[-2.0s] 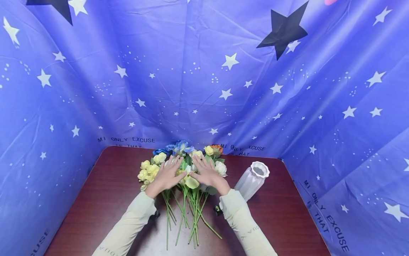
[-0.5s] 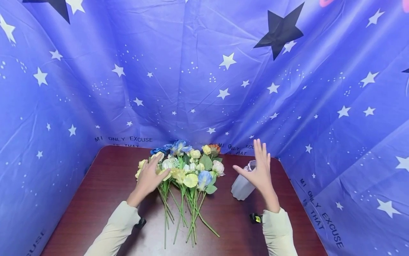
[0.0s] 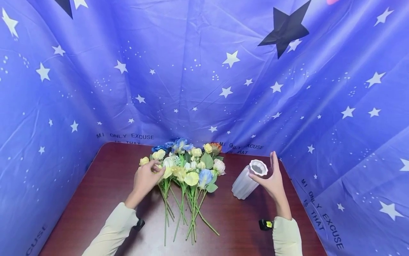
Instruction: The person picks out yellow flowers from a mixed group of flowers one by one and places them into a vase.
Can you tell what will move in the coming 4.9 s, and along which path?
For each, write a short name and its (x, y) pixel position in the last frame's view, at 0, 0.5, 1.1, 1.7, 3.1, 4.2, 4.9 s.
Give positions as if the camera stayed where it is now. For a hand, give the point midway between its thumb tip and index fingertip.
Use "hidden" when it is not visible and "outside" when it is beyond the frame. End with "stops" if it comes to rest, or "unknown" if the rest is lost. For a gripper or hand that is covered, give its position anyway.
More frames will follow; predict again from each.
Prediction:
white ribbed vase: (248, 180) (248, 180) (247, 176) (246, 176) (228, 174) stops
left hand: (168, 167) (177, 182) (188, 189) (191, 192) stops
right hand: (268, 164) (262, 174) (255, 183) (255, 184) (236, 180) (236, 181) (236, 184)

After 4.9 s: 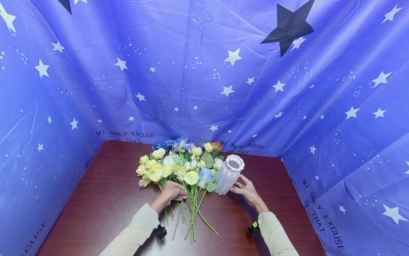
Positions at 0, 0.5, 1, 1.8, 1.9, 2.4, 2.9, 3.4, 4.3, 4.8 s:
large ruffled yellow flower: (187, 176) (188, 175) (189, 171) (191, 162) (191, 159) (190, 152) (188, 148) (189, 140) (202, 119) (203, 111)
left hand: (191, 192) (192, 189) (191, 185) (192, 175) (192, 173) (195, 171) (197, 167) (199, 159) (214, 139) (219, 131)

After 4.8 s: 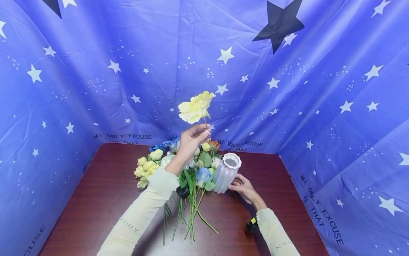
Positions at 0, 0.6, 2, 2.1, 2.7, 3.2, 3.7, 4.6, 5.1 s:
large ruffled yellow flower: (197, 110) (205, 111) (228, 117) (231, 118) (237, 123) (242, 129) (243, 134) (243, 138) (244, 141)
left hand: (214, 129) (223, 129) (239, 134) (240, 135) (243, 141) (243, 146) (244, 151) (244, 155) (244, 156)

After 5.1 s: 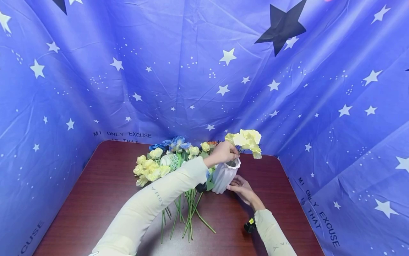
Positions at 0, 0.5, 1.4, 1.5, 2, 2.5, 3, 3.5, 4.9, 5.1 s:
large ruffled yellow flower: (245, 142) (246, 143) (246, 148) (246, 154) (238, 157) stops
left hand: (244, 157) (244, 157) (243, 157) (241, 157) (238, 156) (230, 155) (227, 155) (223, 154) (202, 166) (201, 171)

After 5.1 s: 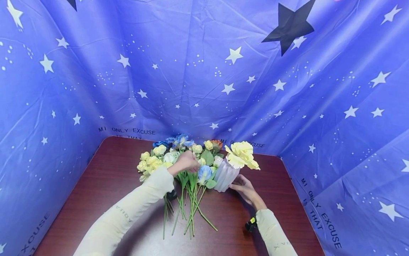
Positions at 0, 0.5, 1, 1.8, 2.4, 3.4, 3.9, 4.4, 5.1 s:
left hand: (204, 169) (202, 180) (202, 185) (202, 186) (198, 183) (202, 180) stops

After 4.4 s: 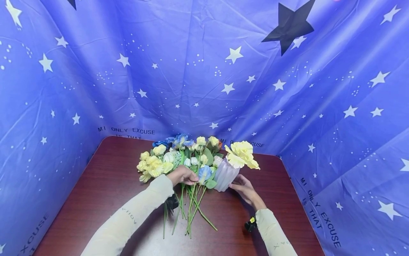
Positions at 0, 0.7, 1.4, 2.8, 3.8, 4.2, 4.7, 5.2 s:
yellow three-bloom rose stem: (204, 152) (198, 150) (200, 146) (204, 126) (205, 95) (202, 89) (207, 93) (216, 100)
left hand: (204, 181) (203, 179) (202, 181) (205, 155) (216, 127) (217, 121) (222, 123) (228, 128)

